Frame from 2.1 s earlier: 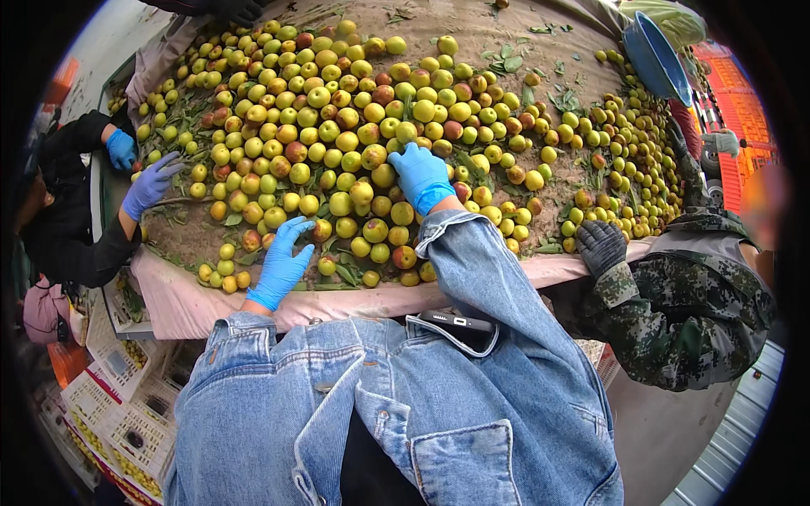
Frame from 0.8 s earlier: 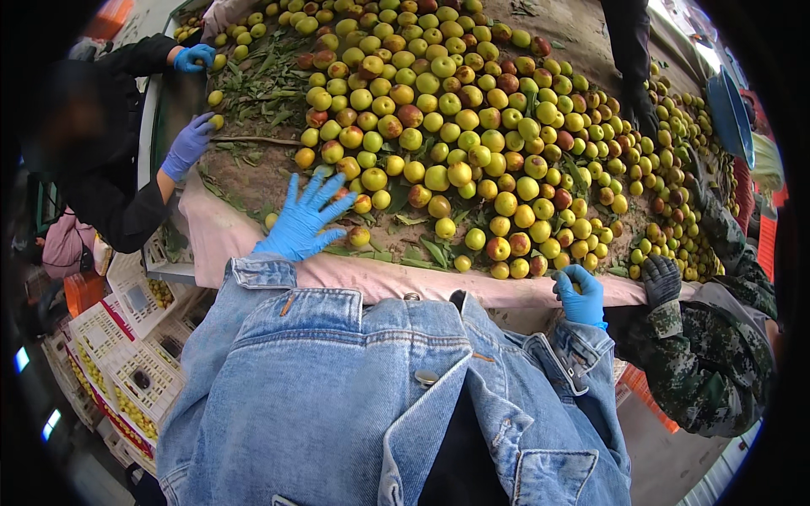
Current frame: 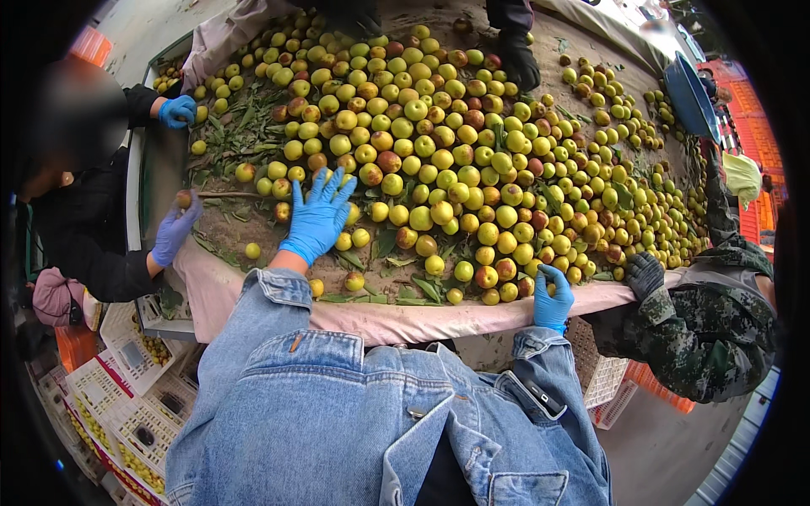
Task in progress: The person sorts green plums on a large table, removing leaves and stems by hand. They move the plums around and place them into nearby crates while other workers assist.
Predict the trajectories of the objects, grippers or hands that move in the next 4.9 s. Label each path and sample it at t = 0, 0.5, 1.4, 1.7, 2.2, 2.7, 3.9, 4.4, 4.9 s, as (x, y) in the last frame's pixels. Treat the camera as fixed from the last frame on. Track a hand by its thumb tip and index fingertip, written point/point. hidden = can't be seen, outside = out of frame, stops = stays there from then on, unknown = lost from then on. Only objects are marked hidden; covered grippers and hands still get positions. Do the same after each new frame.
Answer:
dark red blemished plum: hidden hidden hidden hidden (339, 232) (353, 299) hidden hidden hidden
left hand: (346, 207)/(351, 178) (404, 188)/(420, 163) (352, 158)/(355, 128) (456, 263)/(468, 249) (326, 231)/(334, 223) (326, 265)/(368, 263) (346, 274)/(359, 232) (344, 227)/(345, 216) (337, 296)/(350, 273)
right hand: (539, 273)/(543, 268) (534, 276)/(539, 269) (526, 276)/(532, 270) (528, 276)/(535, 269) (538, 266)/(537, 260) (383, 325)/(366, 285) (531, 281)/(531, 263) (528, 285)/(527, 269) (527, 285)/(524, 270)

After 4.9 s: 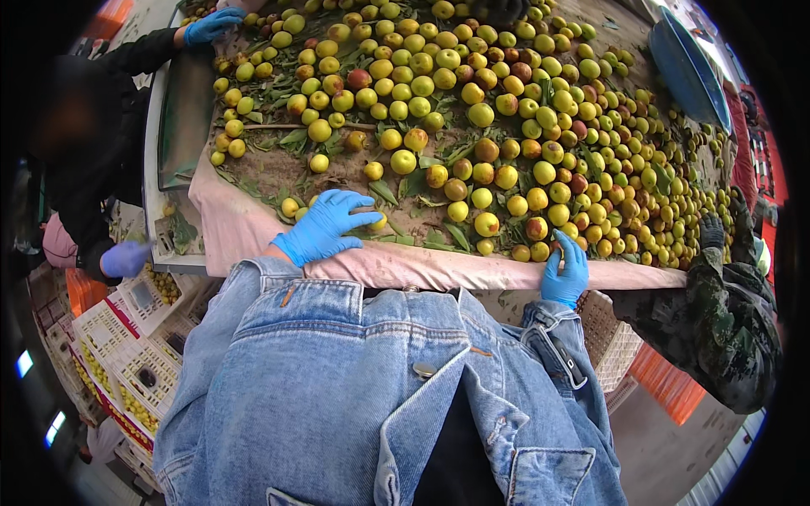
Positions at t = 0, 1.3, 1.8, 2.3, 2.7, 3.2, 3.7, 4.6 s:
left hand: (361, 234)/(378, 211) (345, 162)/(348, 129) (352, 131)/(342, 95) (335, 117)/(332, 93) (440, 192)/(451, 157) (494, 193)/(511, 158) (397, 123)/(406, 94) (446, 146)/(464, 122)
right hand: (559, 249)/(558, 233) (551, 248)/(552, 232) (550, 251)/(549, 234) (549, 254)/(546, 238) (550, 254)/(548, 238) (564, 245)/(582, 209) (552, 208)/(577, 174) (553, 159)/(557, 136)

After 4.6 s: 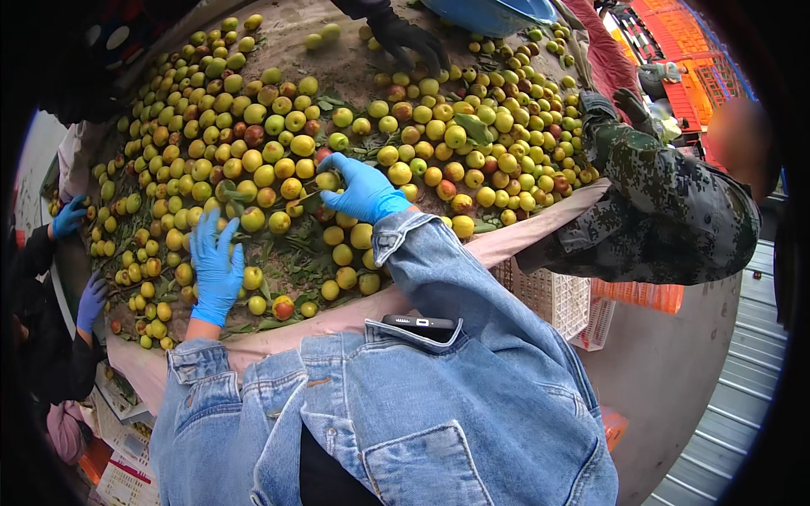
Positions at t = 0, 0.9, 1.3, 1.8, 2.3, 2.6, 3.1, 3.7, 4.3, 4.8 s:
yellow-green plum: (328, 181) hidden hidden hidden hidden hidden (235, 312) (167, 422) (148, 449) hidden
yellow-green plum: hidden hidden hidden (366, 151) (417, 210) (366, 242) (257, 317) (175, 412) (144, 435) hidden
orange-yellow plum: hidden hidden hidden hidden hidden hidden hidden (253, 232) (158, 441) hidden
left hand: (235, 246)/(234, 219) (206, 241)/(192, 216) (283, 285)/(288, 263) (341, 290)/(360, 270) (238, 262)/(257, 238) (303, 318)/(309, 301) (218, 295)/(254, 281) (154, 418)/(159, 407) (144, 455)/(134, 439) (99, 433)/(93, 411)
right hand: (328, 197)/(326, 169) (442, 179)/(435, 150) (466, 226)/(459, 202) (366, 159)/(359, 147) (411, 216)/(412, 204) (446, 235)/(445, 226) (253, 339)/(227, 329) (250, 240)/(242, 228) (179, 373)/(150, 377) (332, 280)/(325, 243)

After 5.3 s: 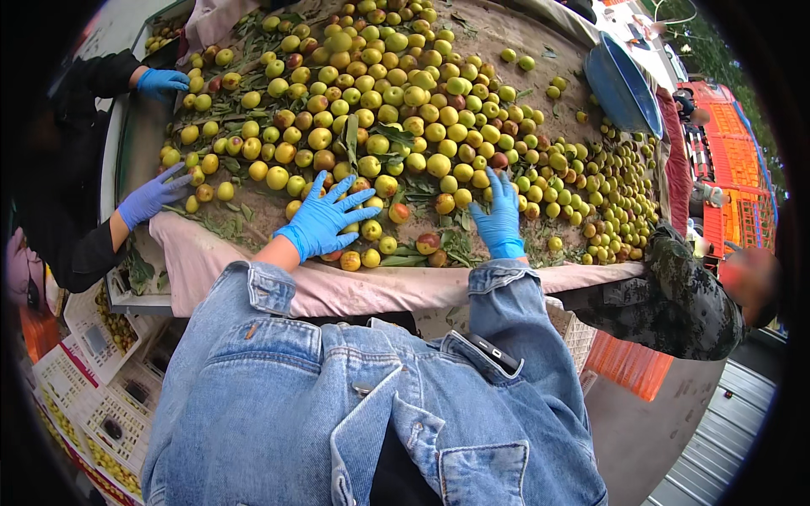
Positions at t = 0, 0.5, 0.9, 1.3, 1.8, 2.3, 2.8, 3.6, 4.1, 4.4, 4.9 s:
left hand: (353, 234)/(376, 207) (243, 186)/(236, 154) (388, 195)/(400, 167) (338, 174)/(346, 159) (247, 178)/(233, 150) (285, 189)/(287, 159) (267, 233)/(263, 198) (189, 207)/(204, 210) (86, 317)/(91, 304) (229, 209)/(239, 188) (351, 236)/(368, 207)
right hand: (472, 205)/(489, 169) (394, 154)/(418, 118) (479, 106)/(495, 83) (397, 102)/(415, 73) (425, 117)/(437, 81) (364, 153)/(370, 117) (477, 232)/(487, 193) (439, 242)/(434, 220) (432, 246)/(439, 201) (384, 245)/(400, 189) (591, 227)/(609, 214)

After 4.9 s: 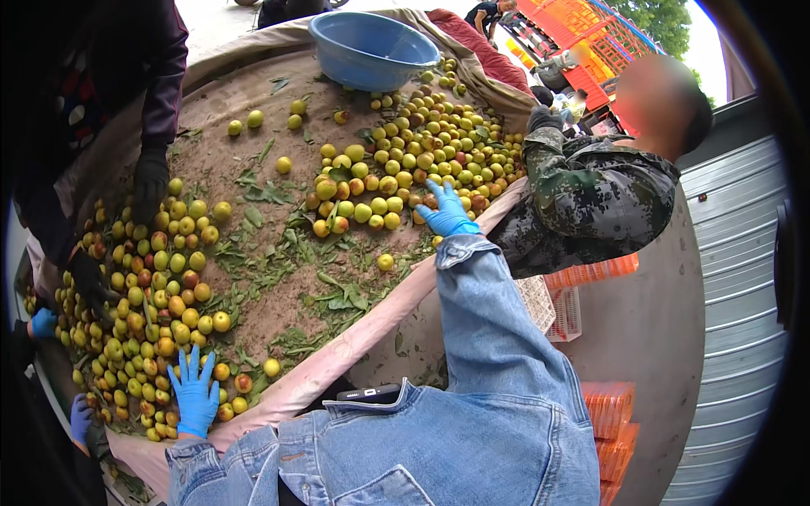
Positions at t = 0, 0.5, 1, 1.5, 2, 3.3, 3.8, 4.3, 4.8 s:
left hand: (216, 387)/(210, 357) (183, 392)/(171, 361) (316, 267)/(326, 234) (326, 292)/(329, 269) (334, 280)/(332, 248) (319, 309)/(316, 298) (230, 337)/(222, 311) (224, 368)/(223, 351) (180, 387)/(163, 370)
right hand: (415, 210)/(427, 179) (478, 161)/(495, 156) (430, 195)/(432, 167) (460, 162)/(470, 151) (369, 216)/(368, 193) (392, 242)/(399, 221) (409, 170)/(423, 153) (302, 288)/(278, 251) (270, 368)/(241, 341)

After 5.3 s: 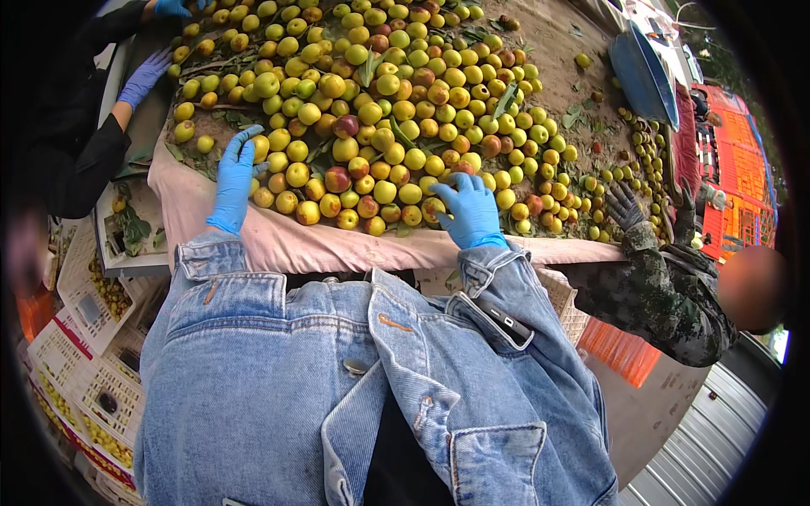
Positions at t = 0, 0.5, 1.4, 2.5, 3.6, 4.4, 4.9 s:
left hand: (260, 142)/(265, 130) (283, 153)/(289, 121) (237, 117)/(235, 91) (285, 201)/(294, 177) (305, 135)/(312, 103) (330, 87)/(341, 53) (317, 183)/(327, 147)
right hand: (441, 216)/(435, 187) (454, 231)/(454, 195) (455, 228)/(452, 206) (453, 227)/(451, 206) (399, 176)/(405, 138) (483, 231)/(483, 207) (481, 233)/(480, 211)

